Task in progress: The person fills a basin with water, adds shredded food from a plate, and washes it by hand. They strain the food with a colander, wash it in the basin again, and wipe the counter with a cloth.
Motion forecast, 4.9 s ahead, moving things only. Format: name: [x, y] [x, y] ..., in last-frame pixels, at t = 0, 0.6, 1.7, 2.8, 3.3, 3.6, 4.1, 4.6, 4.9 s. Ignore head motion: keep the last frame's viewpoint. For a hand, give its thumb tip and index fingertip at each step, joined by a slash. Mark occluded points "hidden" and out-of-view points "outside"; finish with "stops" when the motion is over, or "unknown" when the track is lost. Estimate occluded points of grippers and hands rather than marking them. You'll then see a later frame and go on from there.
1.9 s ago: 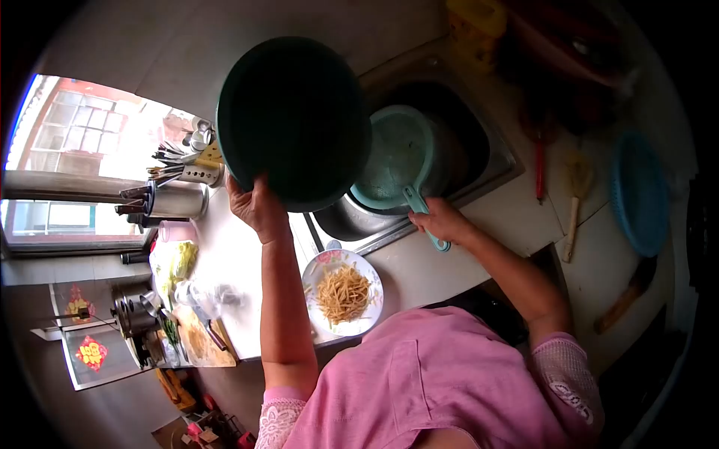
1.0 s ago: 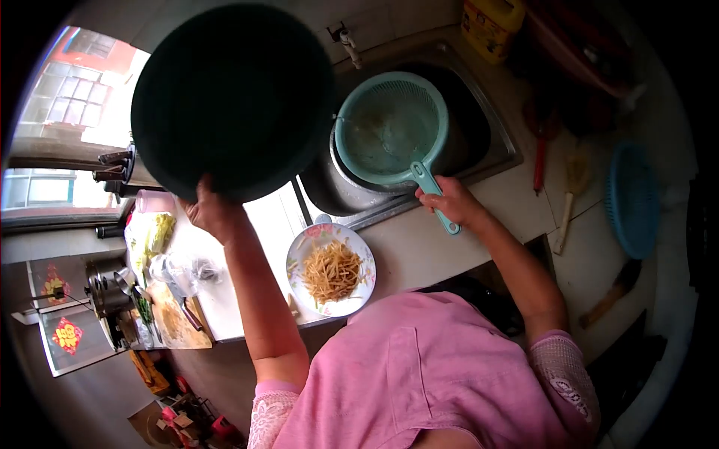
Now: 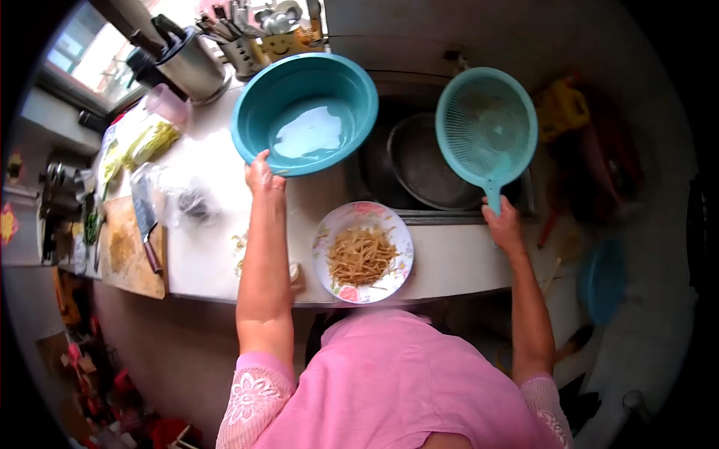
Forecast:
teal plastic basin: [304, 114] [307, 115] [398, 145] [429, 135] [438, 126] [442, 125] [442, 120] [440, 126] [439, 126]
light teal colander with handle: [486, 127] [477, 143] [568, 194] [583, 218] stops
left hand: [264, 151]/[256, 146] [270, 158]/[258, 149] [343, 168]/[337, 150] [391, 149]/[379, 135] [403, 135]/[393, 121] [407, 132]/[400, 126] [406, 130]/[395, 118] [405, 135]/[398, 126] [403, 135]/[397, 125]
right hand: [482, 208]/[484, 201] [483, 229]/[481, 222] [545, 248]/[539, 246] [460, 71]/[462, 74] [473, 67]/[476, 69] [460, 64]/[464, 65] [458, 62]/[462, 70] stops

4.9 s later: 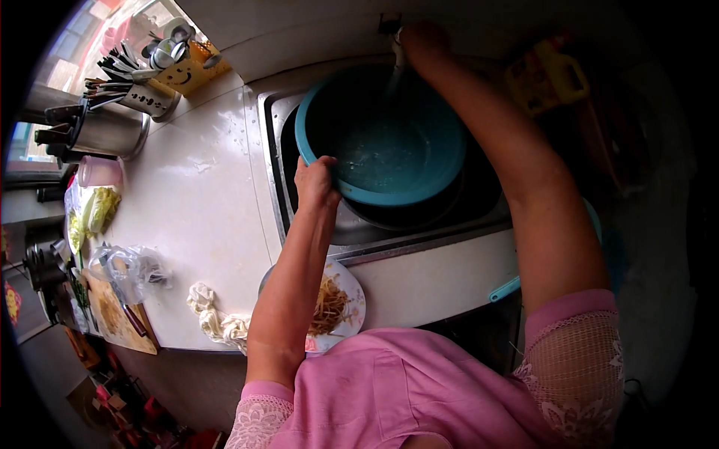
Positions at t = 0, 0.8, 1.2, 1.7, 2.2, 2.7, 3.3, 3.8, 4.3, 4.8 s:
teal plastic basin: [380, 136] [381, 138] [381, 138] [382, 139] [382, 140] [384, 142] [384, 142] [374, 152] [253, 191] [209, 230]
left hand: [332, 160]/[323, 147] [331, 162]/[322, 149] [330, 160]/[321, 150] [332, 160]/[324, 150] [331, 159]/[323, 148] [335, 162]/[326, 151] [335, 161]/[326, 150] [320, 181]/[310, 168] [212, 251]/[201, 237] [184, 289]/[177, 278]
right hand: [399, 36]/[408, 45] [398, 38]/[411, 47] [399, 36]/[411, 45] [402, 35]/[412, 47] [407, 35]/[416, 46] [406, 36]/[416, 49] [428, 38]/[427, 35] [393, 95]/[389, 96] [384, 273]/[386, 272] [357, 309]/[355, 304]

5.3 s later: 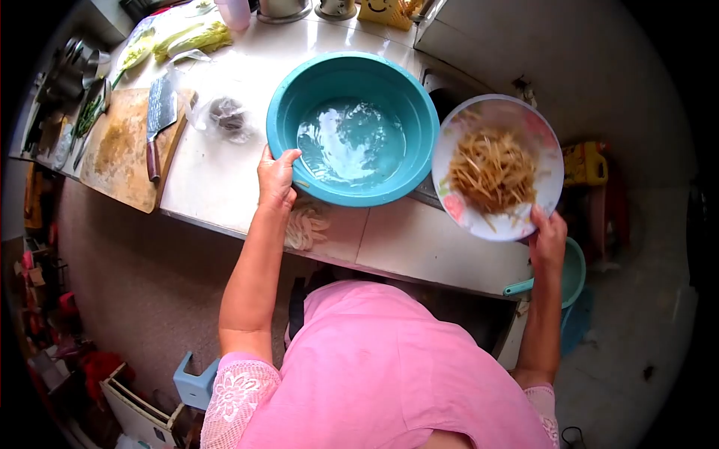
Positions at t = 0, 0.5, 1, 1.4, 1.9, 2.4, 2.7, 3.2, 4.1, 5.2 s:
white floral plate: [498, 167] [396, 89] [401, 109] [438, 147] [425, 168] [414, 115] [480, 122] [487, 127] [487, 126] [501, 146]
pile of tan shredded food: [493, 169] [325, 140] [325, 140] [349, 139] stops
left hand: [299, 150]/[291, 136] [297, 150]/[289, 135] [290, 138]/[260, 128] [332, 102]/[323, 91] [391, 169]/[385, 158] [394, 124]/[391, 117] [468, 126]/[464, 120] [476, 129]/[473, 127] [475, 128]/[471, 123] [484, 146]/[478, 142]
right hand: [537, 205]/[528, 202] [437, 74]/[445, 79] [455, 108]/[449, 115] [489, 158]/[479, 159] [479, 177]/[471, 185] [525, 132]/[519, 133] [534, 106]/[532, 110] [538, 104]/[535, 109] [539, 104]/[537, 107] [546, 136]/[539, 133]

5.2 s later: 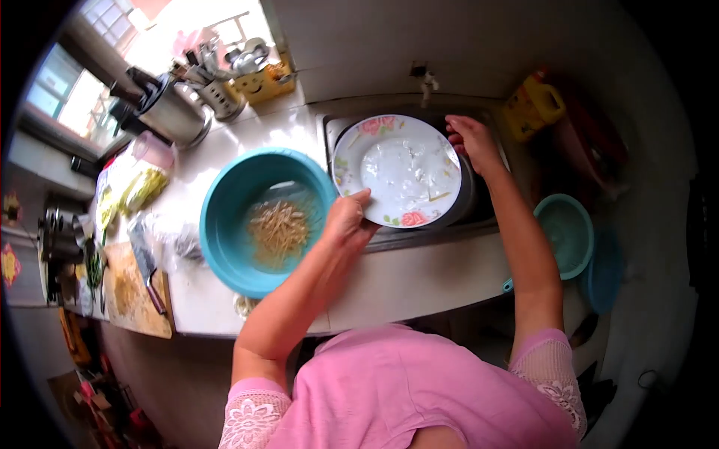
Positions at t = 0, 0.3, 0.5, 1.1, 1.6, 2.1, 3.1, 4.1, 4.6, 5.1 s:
white floral plate: [397, 171] [283, 211] [225, 216] [187, 211] [188, 217] stops
pile of tan shredded food: [279, 230] [279, 230] [279, 230] [274, 224] [273, 236] [271, 237] [194, 226] [276, 231] [280, 234] [280, 239]
left hand: [370, 188]/[370, 182] [247, 239]/[252, 224] [201, 246]/[199, 234] [178, 245]/[182, 232] [179, 251]/[184, 236] [183, 254]/[186, 246] [194, 256]/[188, 249] [183, 255]/[186, 247] stops
right hand: [451, 120]/[446, 119] [337, 195]/[320, 200] [284, 198]/[272, 207] [281, 245]/[270, 241] [285, 216]/[280, 209] [286, 221]/[290, 220] [207, 304]/[199, 295] [287, 258]/[267, 252] [291, 232]/[287, 224] [267, 247]/[259, 238]

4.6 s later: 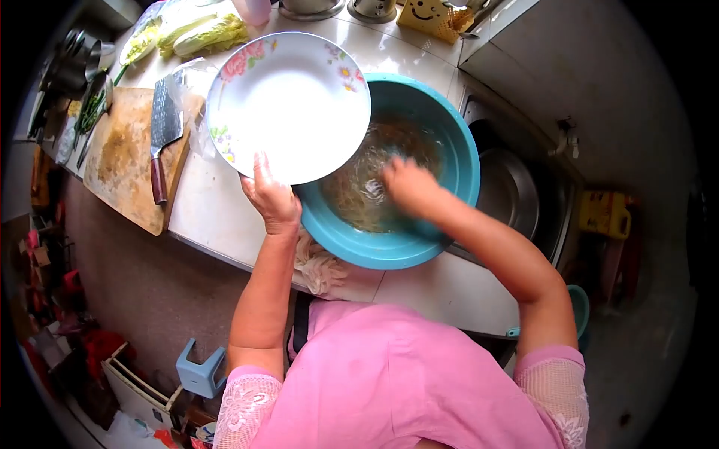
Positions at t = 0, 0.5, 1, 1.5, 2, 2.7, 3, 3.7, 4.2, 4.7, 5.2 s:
white floral plate: [288, 108] [288, 108] [288, 108] [287, 109] [287, 109] [287, 108] [287, 113] [287, 112] [297, 114] [311, 85] [292, 88]
pile of tan shredded food: [374, 183] [375, 190] [386, 181] [378, 180] [376, 190] [373, 189] [381, 183] [382, 190] [364, 194] [376, 182] [370, 180]
left hand: [257, 157]/[259, 144] [256, 154]/[259, 138] [260, 157]/[261, 143] [260, 154]/[262, 141] [270, 156]/[258, 143] [265, 155]/[260, 140] [256, 153]/[262, 138] [259, 152]/[261, 136] [269, 149]/[251, 131] [282, 112]/[270, 95] [260, 120]/[260, 106]
right hand: [393, 190]/[390, 177] [359, 191]/[352, 175] [374, 195]/[388, 141] [372, 155]/[389, 161] [353, 164]/[346, 158] [375, 197]/[368, 187] [377, 145]/[385, 160] [370, 148]/[375, 170] [359, 153]/[361, 137] [345, 193]/[344, 184] [385, 199]/[373, 181]

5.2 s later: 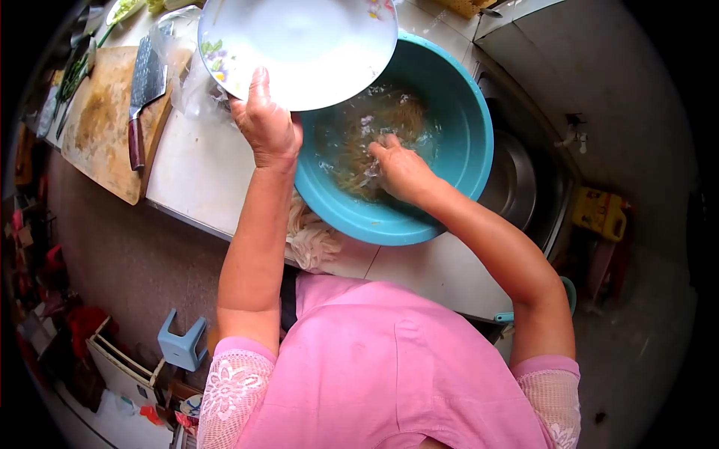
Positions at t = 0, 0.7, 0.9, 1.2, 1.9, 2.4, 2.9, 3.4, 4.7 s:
pile of tan shredded food: [374, 148] [371, 153] [371, 155] [375, 159] [379, 159] [373, 161] [369, 163] [376, 168] [378, 149]
right hand: [387, 170]/[375, 149] [371, 159]/[369, 141] [380, 129]/[384, 139] [372, 148]/[384, 86] [398, 184]/[393, 134] [375, 130]/[392, 147] [349, 147]/[346, 131] [392, 189]/[373, 154] [367, 170]/[359, 130]

